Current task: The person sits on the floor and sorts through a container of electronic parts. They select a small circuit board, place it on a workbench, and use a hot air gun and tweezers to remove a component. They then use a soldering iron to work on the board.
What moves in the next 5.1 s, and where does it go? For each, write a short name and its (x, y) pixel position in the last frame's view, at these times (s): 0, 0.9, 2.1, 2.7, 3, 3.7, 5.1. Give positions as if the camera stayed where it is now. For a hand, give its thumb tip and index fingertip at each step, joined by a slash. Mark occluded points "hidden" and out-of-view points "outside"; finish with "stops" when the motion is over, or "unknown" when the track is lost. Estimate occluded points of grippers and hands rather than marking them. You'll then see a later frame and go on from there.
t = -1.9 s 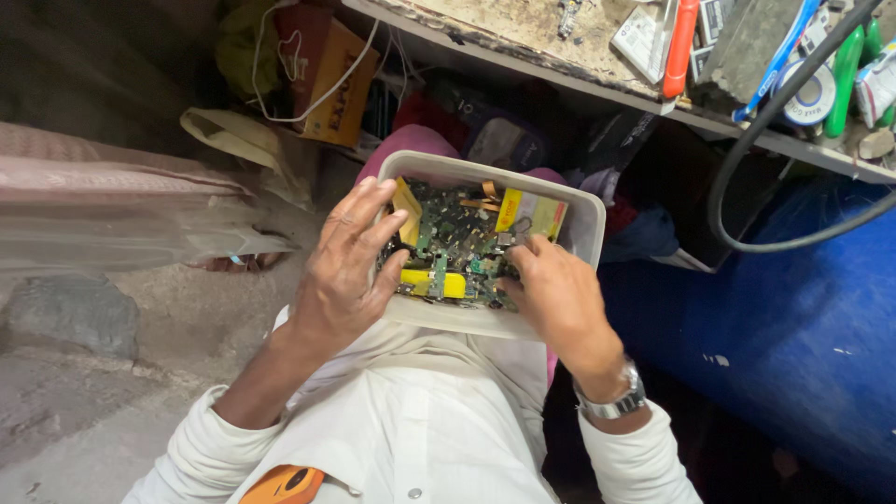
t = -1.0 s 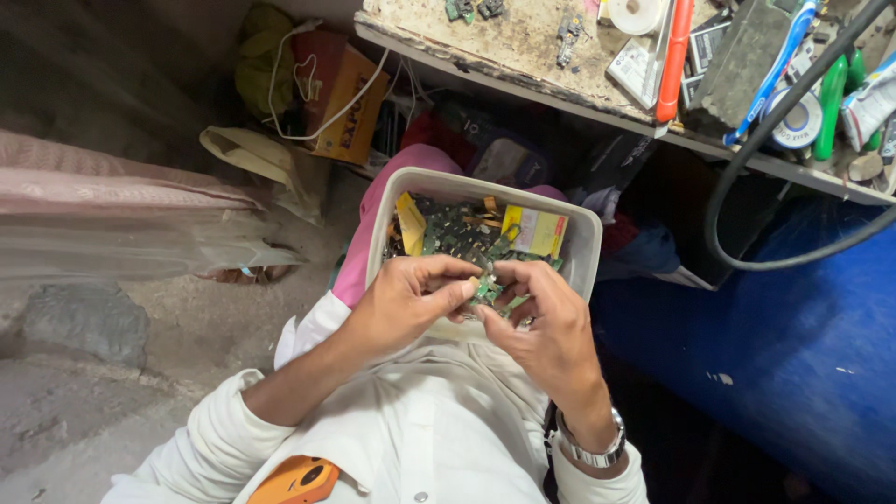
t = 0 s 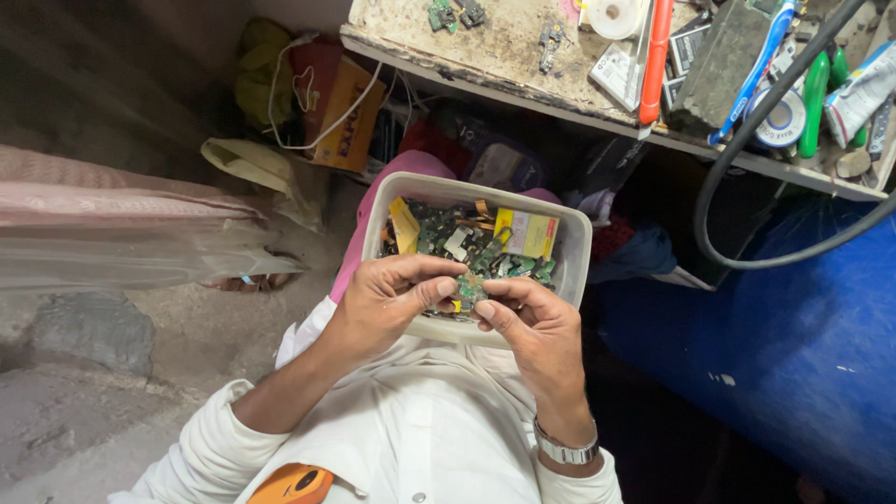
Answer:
left hand: (447, 286)/(461, 270) (438, 284)/(453, 267) (448, 273)/(460, 263) (452, 294)/(454, 277) (457, 286)/(462, 297) (452, 287)/(461, 295) (452, 281)/(457, 288)
right hand: (485, 306)/(484, 285) (480, 306)/(478, 284) (482, 294)/(482, 275) (490, 292)/(481, 277) (493, 285)/(480, 270) (489, 288)/(480, 265) (474, 298)/(467, 277)

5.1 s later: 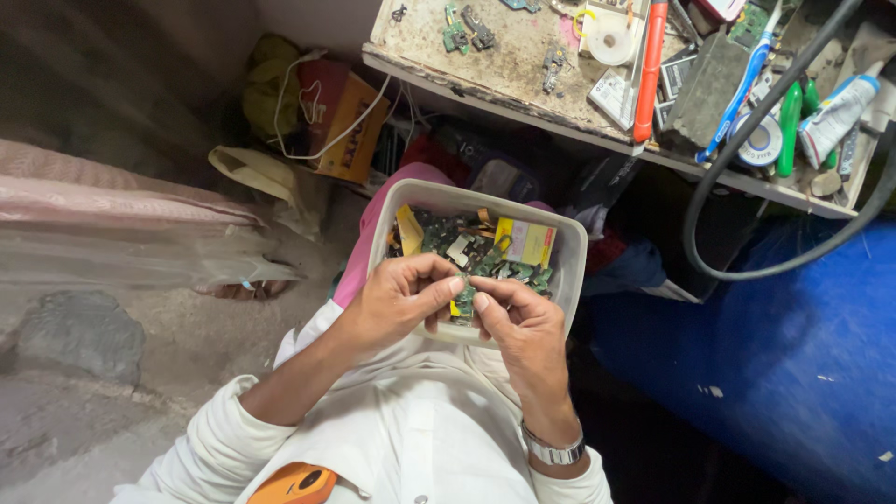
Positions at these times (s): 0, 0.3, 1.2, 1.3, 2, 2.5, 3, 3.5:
translucent plastic container of electronic parts: (476, 262) (476, 262) (493, 271) (494, 270) (547, 185) (515, 177) stops
small green circuit board: (465, 294) (385, 241) (410, 267) (411, 266) (311, 225) (328, 243) (339, 245) (334, 248)
left hand: (457, 284)/(461, 291) (374, 236)/(378, 232) (396, 255)/(403, 261) (396, 254)/(402, 260) (295, 218)/(299, 215) (316, 231)/(327, 228) (330, 231)/(338, 235) (330, 229)/(337, 229)
right hand: (477, 301)/(471, 282) (579, 286)/(606, 265) (577, 307)/(574, 303) (577, 308)/(576, 298) (599, 226)/(599, 225) (554, 203)/(562, 203) (539, 198)/(584, 189) (388, 293)/(388, 282)

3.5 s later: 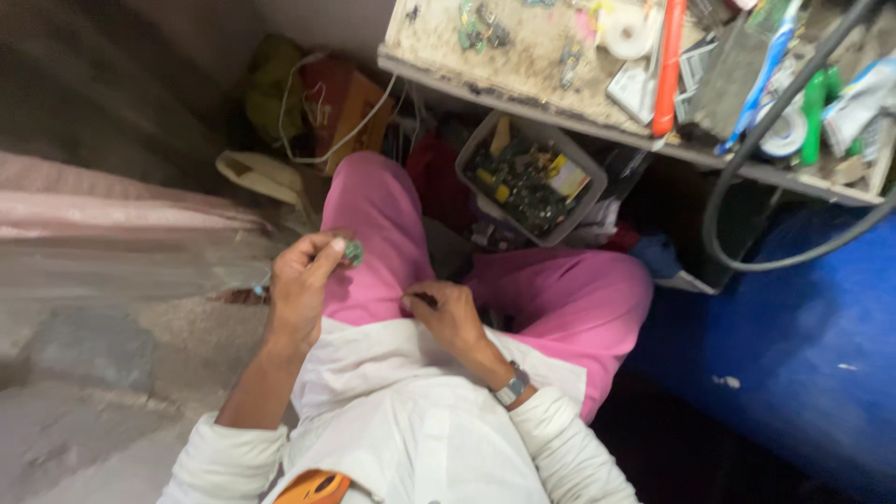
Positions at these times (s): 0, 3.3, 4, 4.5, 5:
small green circuit board: (351, 252) (439, 137) (478, 108) (482, 99) (494, 94)
gray rectangular block: (728, 84) (728, 84) (735, 75) (756, 69) (559, 58)
left hand: (346, 233)/(353, 233) (416, 149)/(421, 117) (465, 120)/(463, 96) (474, 116)/(467, 95) (487, 116)/(474, 99)
right hand: (404, 295)/(404, 284) outside (695, 103)/(766, 83) (736, 94)/(819, 53) (567, 96)/(615, 10)

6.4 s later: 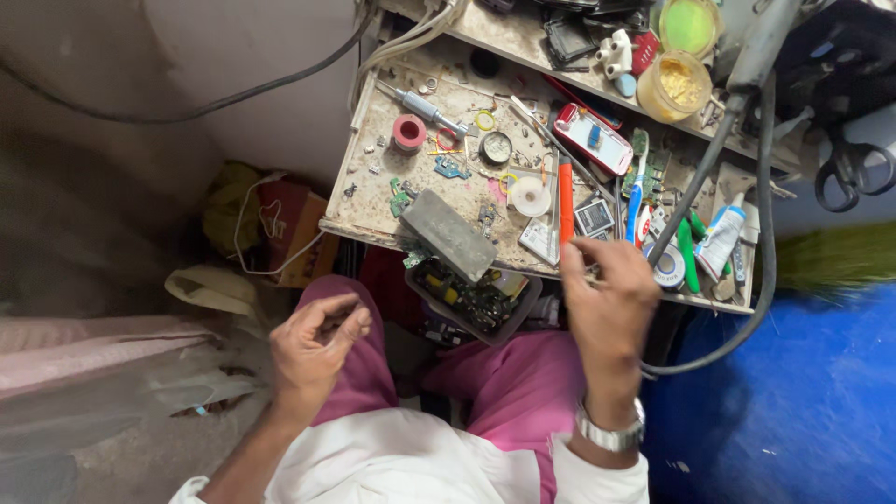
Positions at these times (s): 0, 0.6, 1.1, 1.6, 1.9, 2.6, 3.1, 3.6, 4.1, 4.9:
metal tweezers: (578, 235) (586, 230) (437, 379) (329, 369) (326, 348) (328, 346) (327, 348) (323, 373) (378, 380) (522, 397)
hot air gun with hose: (763, 42) (763, 42) (763, 42) (763, 42) (763, 42) (763, 42) (763, 42) outside (665, 232) (543, 356)
left hand: (362, 315)/(358, 296) (342, 351)/(334, 328) (424, 394)/(435, 376) (348, 336)/(356, 336) (370, 312)/(373, 316) (362, 316)/(365, 321) (352, 318)/(355, 326) (349, 347)/(356, 342) (471, 407)/(471, 373) (550, 426)/(561, 395)
right hand: (570, 243)/(578, 238) (600, 249)/(613, 262) (442, 386)/(453, 354) (865, 159)/(890, 151) outside (781, 88)/(817, 88) (793, 98)/(834, 80) (772, 20)/(812, 15) (642, 332)/(684, 309) (569, 425)/(592, 371)

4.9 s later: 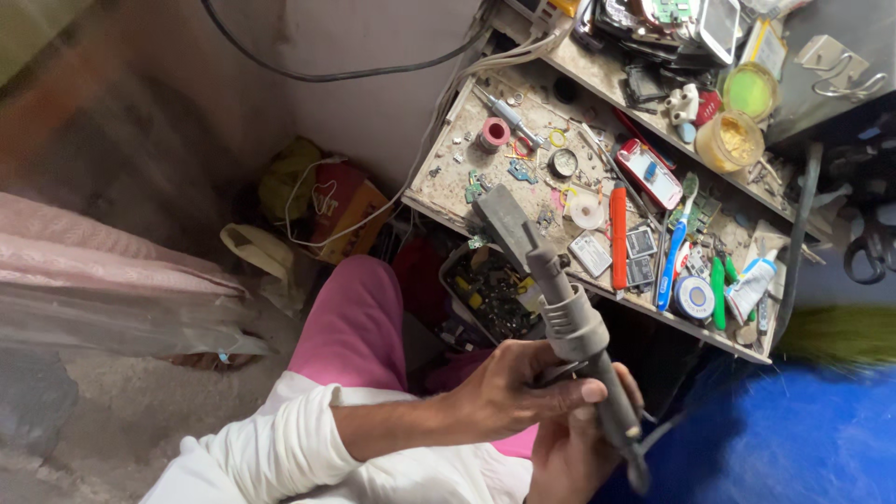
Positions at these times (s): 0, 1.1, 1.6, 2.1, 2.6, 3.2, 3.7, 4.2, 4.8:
metal tweezers: (563, 372) (454, 325) (479, 315) (487, 303) (483, 300) (483, 302) (480, 298) stops
hot air gun with hose: (585, 343) (609, 211) (645, 203) (583, 192) (576, 188) (574, 189) (573, 190) (569, 188) (563, 189)
left hand: (588, 398)/(597, 380) (454, 310)/(467, 316) (480, 301)/(486, 316) (489, 288)/(494, 308) (486, 285)/(491, 304) (485, 286)/(492, 306) (483, 283)/(489, 303) stops
right hand: (599, 408)/(622, 371) (653, 188)/(660, 183) (676, 173)/(678, 181) (601, 159)/(616, 167) (588, 156)/(604, 166) (583, 155)/(603, 166) (581, 155)/(599, 167) (575, 155)/(593, 165) (562, 156)/(585, 169)

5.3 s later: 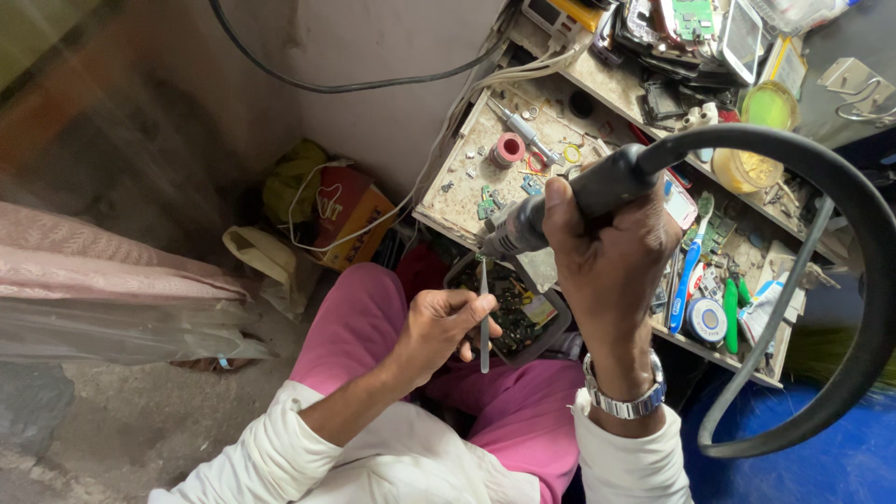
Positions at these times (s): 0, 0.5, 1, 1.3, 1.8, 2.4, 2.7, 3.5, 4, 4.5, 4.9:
hot air gun with hose: (567, 206) (565, 206) (559, 204) (557, 206) (555, 206) (560, 202) (563, 200) (565, 207) (555, 202) (548, 200) (546, 200)
right hand: (556, 183)/(583, 191) (554, 185)/(586, 183) (547, 184)/(578, 191) (543, 186)/(579, 184) (540, 187)/(579, 186) (544, 183)/(581, 181) (551, 180)/(587, 185) (555, 186)/(589, 196) (541, 180)/(578, 180) (530, 182)/(569, 182) (528, 181)/(567, 182)

